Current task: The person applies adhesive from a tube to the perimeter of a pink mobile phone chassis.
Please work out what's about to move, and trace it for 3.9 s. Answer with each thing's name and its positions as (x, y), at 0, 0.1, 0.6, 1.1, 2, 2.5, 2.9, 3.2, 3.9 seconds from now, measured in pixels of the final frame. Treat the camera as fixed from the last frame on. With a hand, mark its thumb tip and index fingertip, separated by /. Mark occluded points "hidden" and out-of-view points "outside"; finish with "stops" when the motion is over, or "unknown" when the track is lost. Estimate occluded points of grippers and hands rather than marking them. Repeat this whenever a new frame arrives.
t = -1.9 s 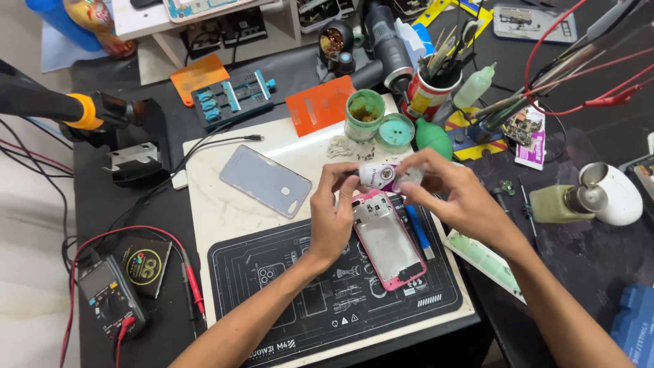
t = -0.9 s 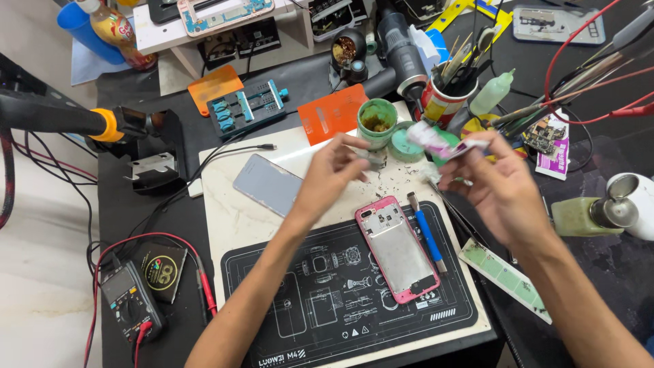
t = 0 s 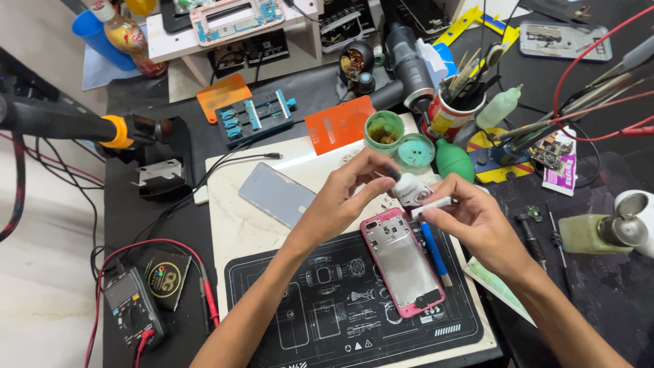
white and purple adhesive tube: (414, 192) (421, 195) (432, 196) (432, 192) (431, 190) (438, 185) (439, 183) (438, 180) (448, 178)
pink phone chassis: (402, 263) (402, 263) (402, 263) (402, 263) (402, 263) (402, 263) (402, 263) (402, 263) (409, 281)
small black tube cap: (389, 175) (392, 184) hidden hidden hidden hidden (329, 163) (326, 170) (326, 170)
left hand: (389, 185)/(393, 173) (394, 191)/(397, 180) (406, 198)/(389, 194) (381, 179)/(384, 188) (399, 263)/(383, 216) (335, 222)/(353, 208) (335, 185)/(341, 164) (394, 280)/(380, 213) (403, 280)/(390, 232)
right hand: (430, 214)/(431, 210) (430, 213)/(439, 185) (436, 210)/(422, 190) (437, 207)/(426, 186) (445, 190)/(426, 185) (453, 189)/(430, 182) (453, 188)/(431, 180) (454, 185)/(432, 176) (460, 183)/(440, 176)

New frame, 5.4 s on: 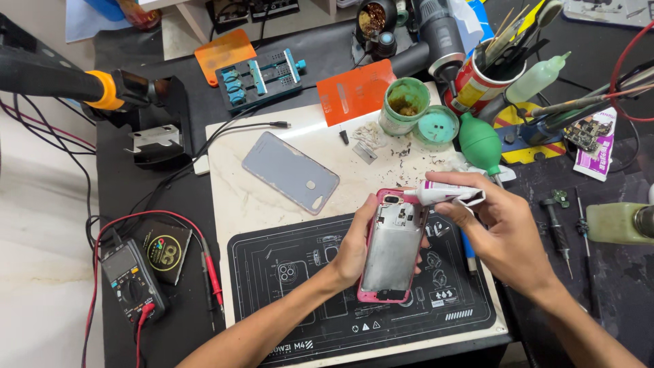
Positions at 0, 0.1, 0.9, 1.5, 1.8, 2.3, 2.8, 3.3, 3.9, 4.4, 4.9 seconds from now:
white and purple adhesive tube: (446, 193) (443, 197) (436, 205) stops
left hand: (370, 195)/(422, 222) (372, 198)/(423, 224) (376, 204)/(423, 232) stops

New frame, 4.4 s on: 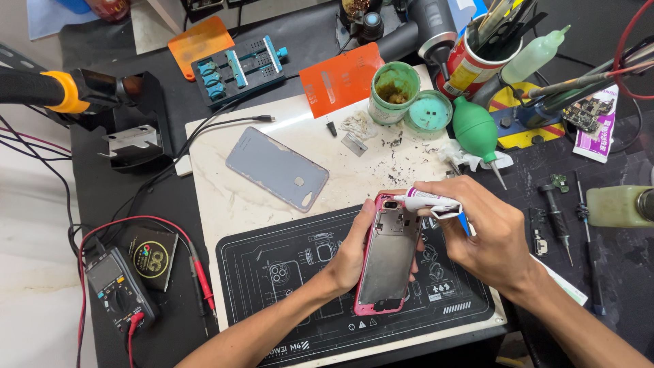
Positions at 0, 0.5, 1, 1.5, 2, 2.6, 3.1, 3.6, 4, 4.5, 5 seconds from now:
left hand: (366, 202)/(419, 221) (365, 202)/(419, 225) (364, 200)/(418, 219) (363, 199)/(416, 211) (360, 199)/(412, 200) (358, 199)/(413, 204) (357, 199)/(415, 213) (354, 198)/(411, 203) (351, 198)/(415, 218) (350, 196)/(414, 207) (348, 196)/(409, 199)

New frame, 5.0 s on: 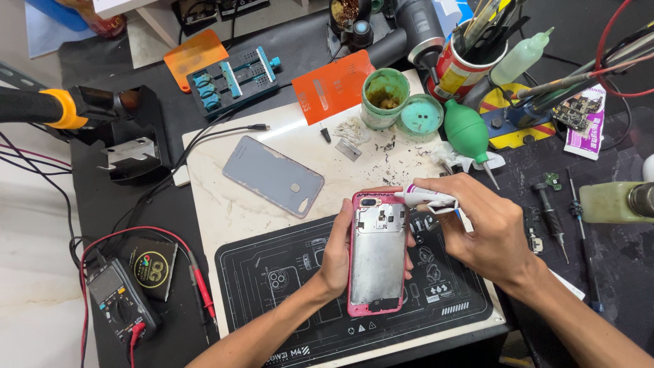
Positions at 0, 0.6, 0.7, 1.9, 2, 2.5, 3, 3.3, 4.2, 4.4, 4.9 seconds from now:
white and purple adhesive tube: (428, 197) (428, 198) (428, 198) (432, 195) (432, 196) (432, 196) (433, 195) (432, 195) (428, 199) (429, 198) (452, 184)
pink phone chassis: (377, 254) (377, 253) (377, 253) (376, 253) (376, 254) (375, 253) (373, 253) (373, 252) (370, 251) (370, 251) (367, 232)
left hand: (343, 200)/(404, 201) (341, 198)/(404, 200) (341, 199)/(403, 200) (338, 198)/(396, 189) (338, 199)/(396, 189) (335, 197)/(400, 201) (332, 199)/(401, 216) (331, 200)/(397, 210) (329, 199)/(397, 220) (334, 200)/(398, 223) (367, 219)/(387, 197)
right hand: (440, 209)/(421, 178) (440, 209)/(420, 178) (441, 208)/(421, 178) (441, 206)/(427, 176) (447, 208)/(426, 177) (448, 208)/(426, 177) (445, 205)/(427, 177) (446, 209)/(426, 178) (443, 213)/(423, 181) (443, 212)/(424, 181) (443, 193)/(431, 176)

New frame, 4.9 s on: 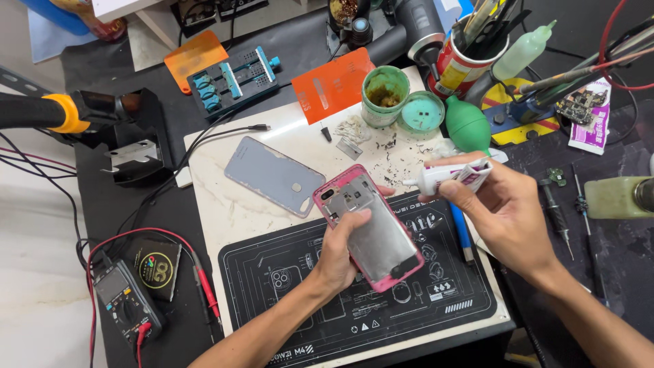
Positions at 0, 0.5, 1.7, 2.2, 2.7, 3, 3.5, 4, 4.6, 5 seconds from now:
white and purple adhesive tube: (452, 178) (438, 204) (433, 220) stops
pink phone chassis: (368, 228) (395, 227) (399, 237) stops
left hand: (367, 214)/(388, 192) (412, 241)/(398, 176) (416, 249)/(414, 193) (416, 248)/(411, 190) (416, 248)/(412, 189) (414, 248)/(412, 194) (415, 247)/(410, 188) stops
right hand: (443, 187)/(431, 170) (425, 216)/(423, 183) (444, 227)/(425, 195) (447, 227)/(424, 194) (446, 223)/(426, 195) (446, 228)/(424, 195) (448, 225)/(425, 193) stops

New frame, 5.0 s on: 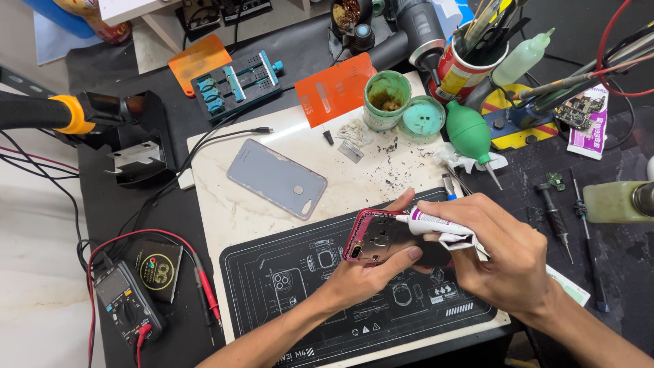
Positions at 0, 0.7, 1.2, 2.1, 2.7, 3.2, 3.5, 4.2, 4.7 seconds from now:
left hand: (415, 254)/(409, 194) (416, 253)/(406, 191) (413, 252)/(402, 192) (412, 252)/(400, 192) (414, 254)/(407, 193) (412, 253)/(399, 190) (411, 251)/(415, 208) (410, 252)/(397, 189) (409, 251)/(397, 190)

